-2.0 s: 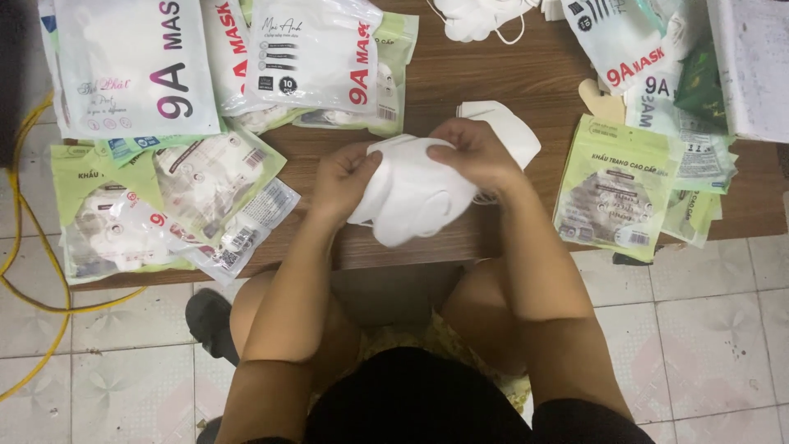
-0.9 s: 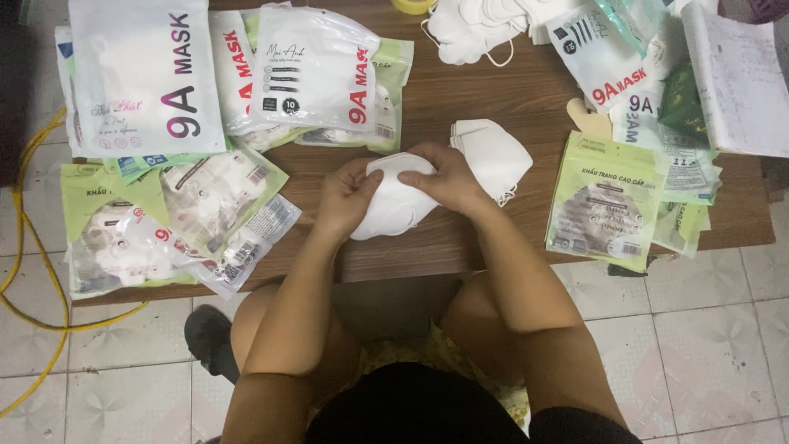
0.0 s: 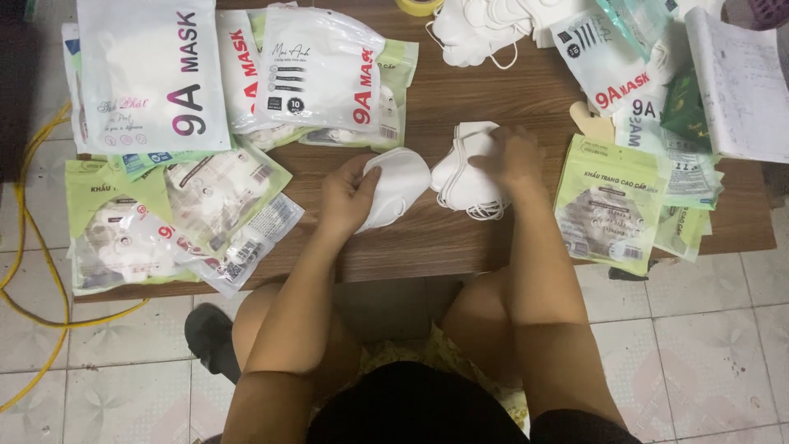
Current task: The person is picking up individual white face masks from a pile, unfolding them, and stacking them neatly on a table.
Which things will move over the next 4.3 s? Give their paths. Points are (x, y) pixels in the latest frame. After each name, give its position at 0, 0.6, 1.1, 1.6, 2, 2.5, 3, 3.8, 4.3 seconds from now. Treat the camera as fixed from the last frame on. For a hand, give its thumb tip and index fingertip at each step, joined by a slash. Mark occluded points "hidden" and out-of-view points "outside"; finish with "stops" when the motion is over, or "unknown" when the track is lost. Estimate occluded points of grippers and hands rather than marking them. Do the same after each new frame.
white face mask: (476, 171) (476, 180) (437, 214) (412, 208) (407, 206) hidden hidden hidden hidden
white face mask: hidden hidden (496, 154) (496, 154) (496, 154) (496, 154) (476, 167) stops
left hand: (375, 167)/(375, 160) (377, 168)/(374, 158) (377, 170)/(375, 160) (391, 178)/(391, 173) (395, 178)/(394, 172) (381, 169)/(380, 161) stops
right hand: (473, 159)/(491, 136) (486, 160)/(489, 144) (439, 177)/(437, 173) (413, 180)/(416, 174) (413, 176)/(417, 173) (446, 156)/(448, 149) (469, 173)/(493, 130) (474, 170)/(501, 133) (480, 168)/(506, 140)

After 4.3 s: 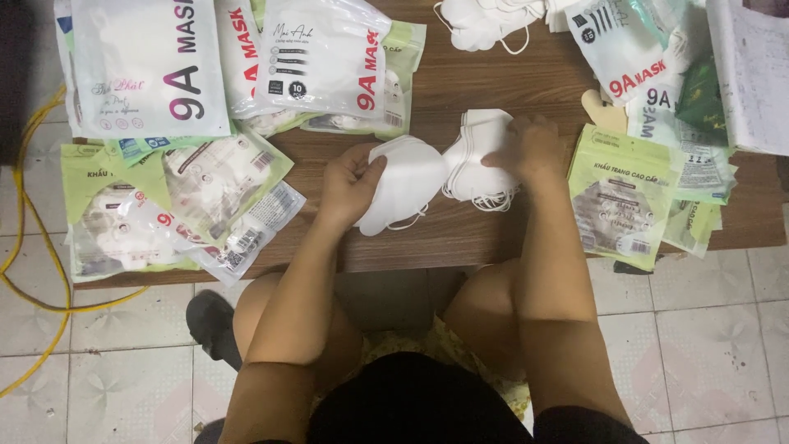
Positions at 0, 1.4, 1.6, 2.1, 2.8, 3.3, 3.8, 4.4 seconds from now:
white face mask: (482, 157) (482, 157) (482, 157) (482, 157) (481, 157) (476, 161) (416, 194) (405, 195)
right hand: (485, 158)/(512, 130) (483, 161)/(510, 121) (483, 161)/(510, 122) (483, 161)/(509, 125) (482, 159)/(509, 117) (495, 145)/(500, 130) (420, 184)/(424, 166) (404, 179)/(420, 154)

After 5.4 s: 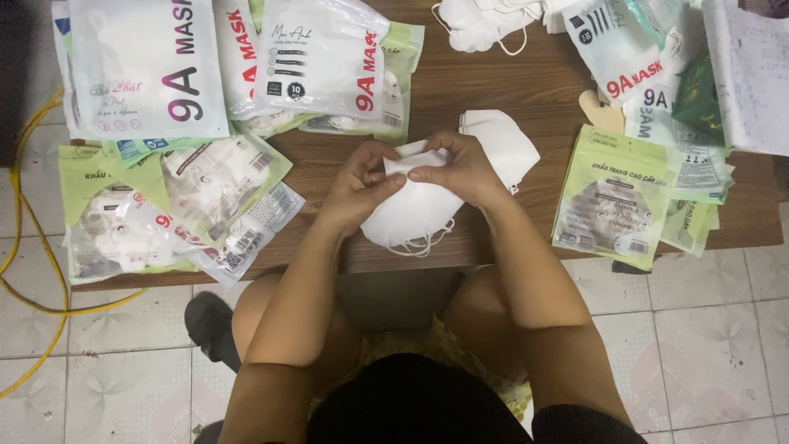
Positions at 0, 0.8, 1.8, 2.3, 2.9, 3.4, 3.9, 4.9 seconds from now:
stack of white face masks: (408, 200) (407, 205) (399, 182) (398, 182) (384, 171) (388, 172) (393, 171) (403, 182)
white face mask: (503, 144) (503, 144) (477, 157) (476, 159) (431, 186) (415, 189) (412, 181) hidden
left hand: (407, 180)/(398, 158) (402, 191)/(407, 181) (392, 168)/(398, 163) (391, 171)/(399, 166) (394, 158)/(391, 159) (383, 159)/(392, 163) (370, 151)/(382, 157) (387, 161)/(392, 167)
right hand: (411, 177)/(426, 161) (418, 173)/(416, 159) (472, 154)/(499, 118) (484, 149)/(501, 116) (446, 150)/(445, 140) (426, 152)/(428, 139) (437, 137)/(436, 129) (456, 132)/(453, 124)

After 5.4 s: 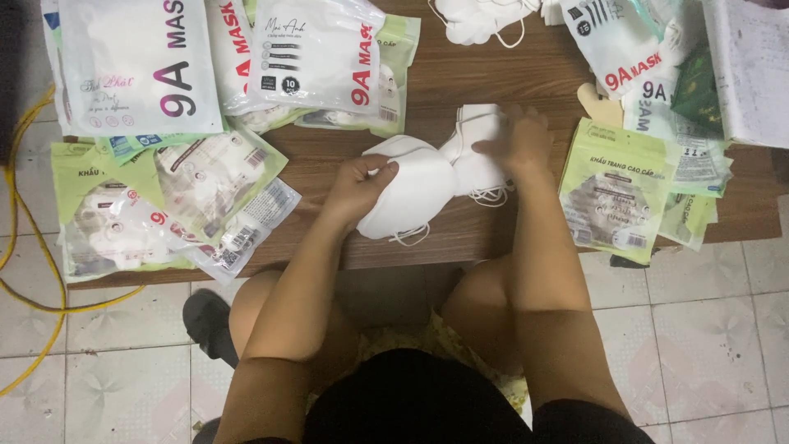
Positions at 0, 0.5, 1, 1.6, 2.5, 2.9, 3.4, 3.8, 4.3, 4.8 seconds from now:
stack of white face masks: (408, 187) (408, 188) (395, 176) (388, 172) (396, 177) (386, 171) (388, 170) (388, 171) stops
white face mask: (480, 152) (477, 153) (488, 123) (410, 190) hidden hidden hidden hidden hidden hidden
white face mask: hidden hidden (476, 170) (476, 170) (476, 155) (469, 149) (466, 157) (463, 163) (460, 177) (432, 200)
left hand: (389, 163)/(394, 166) (393, 167)/(399, 170) (382, 157)/(382, 159) (385, 159)/(387, 161) (381, 154)/(383, 160) (369, 151)/(369, 153) (369, 152)/(372, 154) (367, 153)/(370, 154) (369, 154)/(371, 155) (383, 159)/(382, 163)
right hand: (478, 146)/(504, 114) (494, 132)/(502, 117) (539, 91)/(539, 86) (429, 150)/(427, 143) (488, 140)/(503, 118) (490, 118)/(495, 110) (474, 141)/(484, 114) (478, 135)/(481, 121) (477, 145)/(473, 138) (440, 159)/(437, 156)

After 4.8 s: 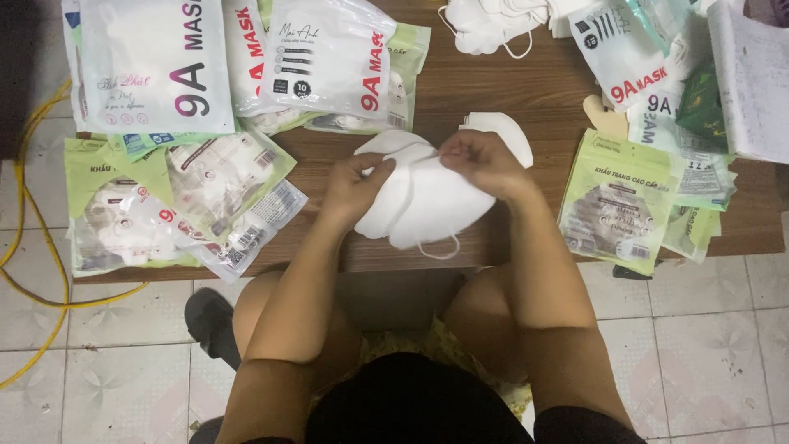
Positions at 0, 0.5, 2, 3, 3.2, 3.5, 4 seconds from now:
white face mask: (436, 202) (416, 197) hidden hidden hidden hidden hidden
white face mask: (503, 134) (503, 134) (472, 162) (415, 190) (410, 191) hidden hidden
white face mask: hidden hidden hidden (504, 134) (504, 134) (504, 134) (480, 144)
right hand: (446, 162)/(443, 159) (428, 157)/(427, 152) (484, 135)/(486, 122) (433, 149)/(429, 143) (426, 149)/(423, 144) (453, 126)/(452, 117) (483, 143)/(506, 107)

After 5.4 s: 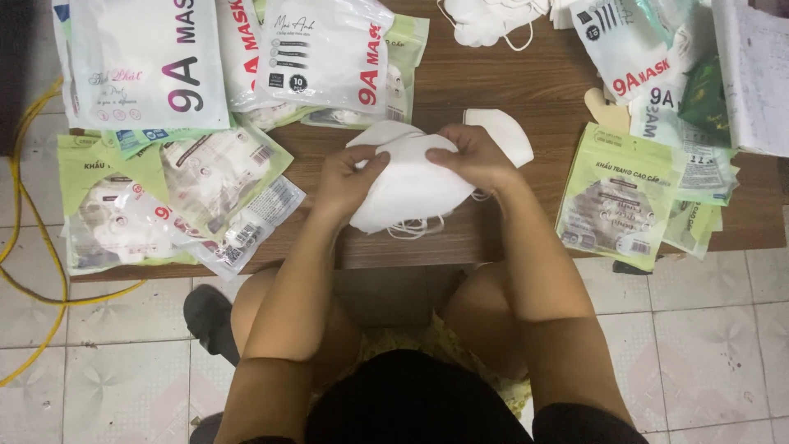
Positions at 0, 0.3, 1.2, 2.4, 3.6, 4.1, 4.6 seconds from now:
stack of white face masks: (383, 166) (391, 166) (406, 183) (384, 169) (410, 190) (409, 183) (402, 180)
white face mask: (503, 134) (503, 134) (478, 146) (422, 180) hidden hidden hidden
white face mask: hidden hidden hidden (505, 134) (476, 150) (478, 151) (493, 116)
left hand: (383, 155)/(383, 157) (386, 157)/(385, 159) (393, 163)/(391, 164) (382, 155)/(382, 157) (406, 171)/(401, 165) (394, 157)/(395, 154) (381, 149)/(383, 144)
right hand: (431, 152)/(434, 151) (422, 154)/(429, 153) (479, 144)/(502, 108) (443, 144)/(443, 138) (480, 150)/(504, 117) (480, 150)/(501, 123) (509, 110)/(528, 96)

